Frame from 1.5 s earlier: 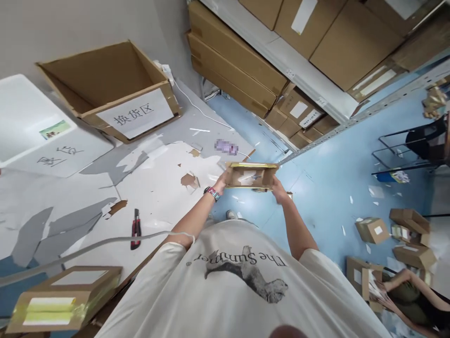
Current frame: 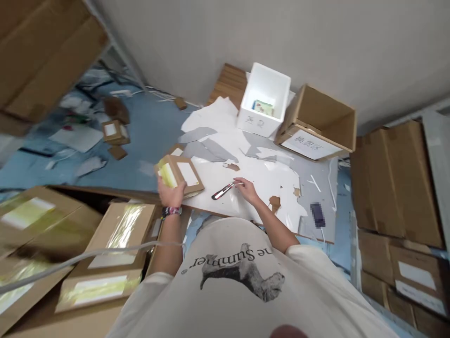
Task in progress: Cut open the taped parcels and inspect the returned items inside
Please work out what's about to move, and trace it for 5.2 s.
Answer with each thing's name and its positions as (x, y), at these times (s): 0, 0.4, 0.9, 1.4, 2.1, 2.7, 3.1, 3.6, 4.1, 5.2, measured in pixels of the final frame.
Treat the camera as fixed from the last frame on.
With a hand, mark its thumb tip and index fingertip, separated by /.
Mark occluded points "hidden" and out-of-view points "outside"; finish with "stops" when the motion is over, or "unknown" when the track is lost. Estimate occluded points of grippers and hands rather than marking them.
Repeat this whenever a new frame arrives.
small yellow-taped parcel with white labels: (179, 176) (274, 191) (276, 192) (278, 195) (282, 197) (281, 197) (271, 197) (271, 196) stops
red and black utility knife: (224, 191) (224, 191) (224, 191) (224, 191) (224, 191) (224, 191) (229, 184) (241, 183) (289, 199) (264, 191)
left hand: (187, 182)/(162, 174) (258, 202)/(270, 185) (256, 180)/(254, 187) unknown
right hand: (235, 185)/(233, 180) (292, 186)/(284, 186) (286, 195)/(282, 192) (287, 204)/(284, 199) (290, 207)/(289, 199) (292, 201)/(288, 195) (280, 202)/(279, 196) (273, 198)/(279, 191) (285, 202)/(285, 199) (270, 194)/(265, 192)

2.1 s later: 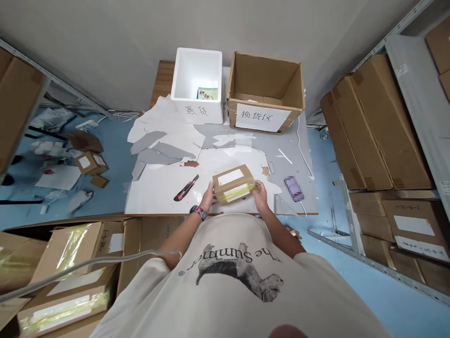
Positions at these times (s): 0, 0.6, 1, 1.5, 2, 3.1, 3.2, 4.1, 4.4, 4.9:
small yellow-taped parcel with white labels: (233, 184) (228, 186) (227, 187) (215, 187) (221, 187) (221, 185) (222, 186) (226, 186) (226, 185) (228, 189)
red and black utility knife: (186, 189) (186, 189) (190, 185) (194, 181) (251, 184) (219, 182) (224, 182) (253, 189) (258, 190) (252, 197)
left hand: (213, 183)/(220, 187) (205, 185)/(210, 190) (192, 192)/(188, 184) (195, 179)/(195, 179) (214, 193)/(208, 173) (214, 190)/(203, 175) (214, 190)/(203, 175) (214, 189)/(211, 177) (214, 190)/(211, 175) (214, 190)/(209, 183)
right hand: (254, 192)/(253, 184) (250, 186)/(248, 180) (244, 189)/(246, 184) (227, 188)/(235, 178) (247, 189)/(250, 185) (225, 185)/(223, 183) (230, 187)/(228, 185) (262, 191)/(258, 191) (261, 193)/(261, 191) (263, 197)/(260, 199)

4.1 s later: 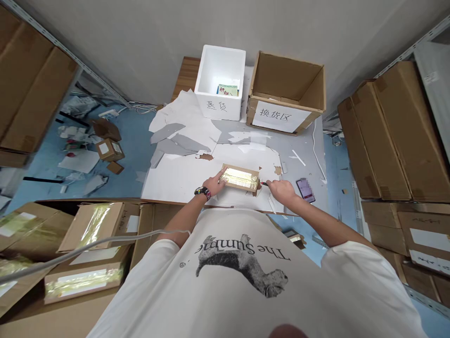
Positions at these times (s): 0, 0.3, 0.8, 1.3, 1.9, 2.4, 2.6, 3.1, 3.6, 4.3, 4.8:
small yellow-taped parcel with white labels: (240, 178) (240, 178) (241, 182) (238, 179) (238, 180) (241, 180) (242, 181) (252, 185) (238, 176) stops
red and black utility knife: (266, 184) (271, 186) (266, 191) (237, 177) (239, 179) (263, 191) (270, 195) (289, 198) (277, 191) (262, 182) (278, 175)
left hand: (226, 181)/(224, 170) (227, 182)/(224, 168) (227, 182)/(222, 175) (231, 183)/(224, 179) (231, 182)/(224, 179) (230, 182)/(224, 181) (230, 183)/(222, 174) (248, 185)/(256, 174) (245, 176)/(246, 168) (245, 174)/(246, 168) (244, 180)/(247, 175)
right hand: (275, 187)/(270, 186) (274, 189)/(273, 187) (277, 192)/(273, 195) (239, 180)/(241, 180) (245, 182)/(243, 180) (270, 194)/(266, 193) (273, 199)/(272, 198) (286, 201)/(284, 197) unknown

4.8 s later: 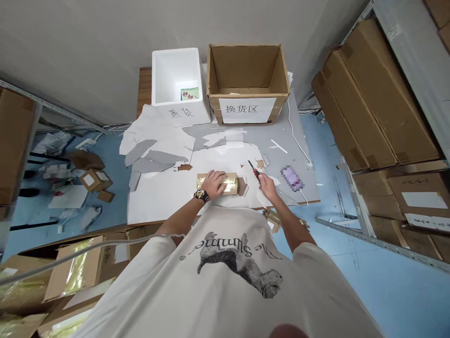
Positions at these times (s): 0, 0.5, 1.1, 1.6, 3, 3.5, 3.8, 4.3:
small yellow-taped parcel with white labels: (217, 183) (217, 181) (217, 182) (217, 183) (217, 180) (217, 180) (217, 180) (243, 183)
red and black utility knife: (255, 172) (235, 169) (248, 178) (252, 179) (251, 188) (220, 172) (185, 178) (210, 182)
left hand: (225, 184)/(228, 178) (228, 194)/(230, 182) (230, 194)/(231, 183) (230, 194)/(232, 183) (230, 191)/(233, 180) (225, 180)/(225, 174) (192, 178)/(194, 179) (210, 184)/(210, 183)
right hand: (258, 173)/(255, 173) (234, 176)/(233, 170) (245, 180)/(246, 183) (250, 183)/(252, 185) (250, 192)/(256, 194) (225, 189)/(223, 177) (229, 189)/(227, 178) (233, 195)/(232, 182)

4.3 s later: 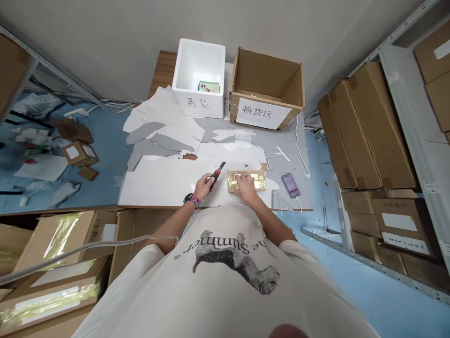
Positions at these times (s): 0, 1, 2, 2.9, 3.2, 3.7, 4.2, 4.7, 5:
red and black utility knife: (216, 175) (214, 186) (203, 177) (215, 184) (217, 181) (219, 177) (216, 175) stops
left hand: (216, 176)/(215, 176) (213, 186)/(214, 185) (206, 182)/(204, 176) (213, 189)/(217, 181) (215, 186)/(219, 178) (216, 182)/(219, 175) (213, 178)/(218, 172) (217, 177)/(222, 171) (213, 178)/(218, 172)
right hand: (235, 191)/(235, 179) (233, 182)/(232, 177) (240, 185)/(238, 179) (244, 176)/(238, 170) (245, 175)/(238, 169) (246, 178)/(239, 171) stops

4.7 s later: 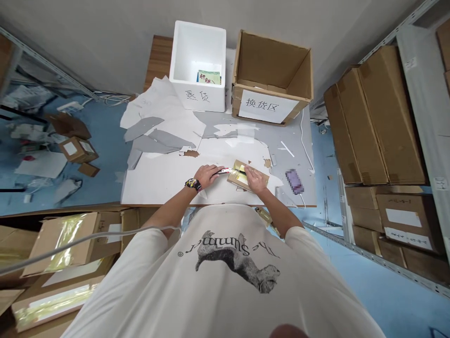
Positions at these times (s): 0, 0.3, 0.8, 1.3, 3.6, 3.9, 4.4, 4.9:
small yellow-taped parcel with white labels: (248, 177) (247, 177) (245, 177) (244, 178) (245, 178) (244, 178) (238, 176) (239, 177)
red and black utility knife: (222, 171) (220, 171) (219, 172) (215, 175) (203, 169) (217, 166) (211, 168) (205, 177)
left hand: (220, 174)/(224, 167) (216, 176)/(221, 169) (216, 176)/(221, 170) (213, 180)/(217, 172) (204, 174)/(205, 169) (223, 167)/(221, 169) (211, 173)/(209, 172) (227, 171)/(225, 171)

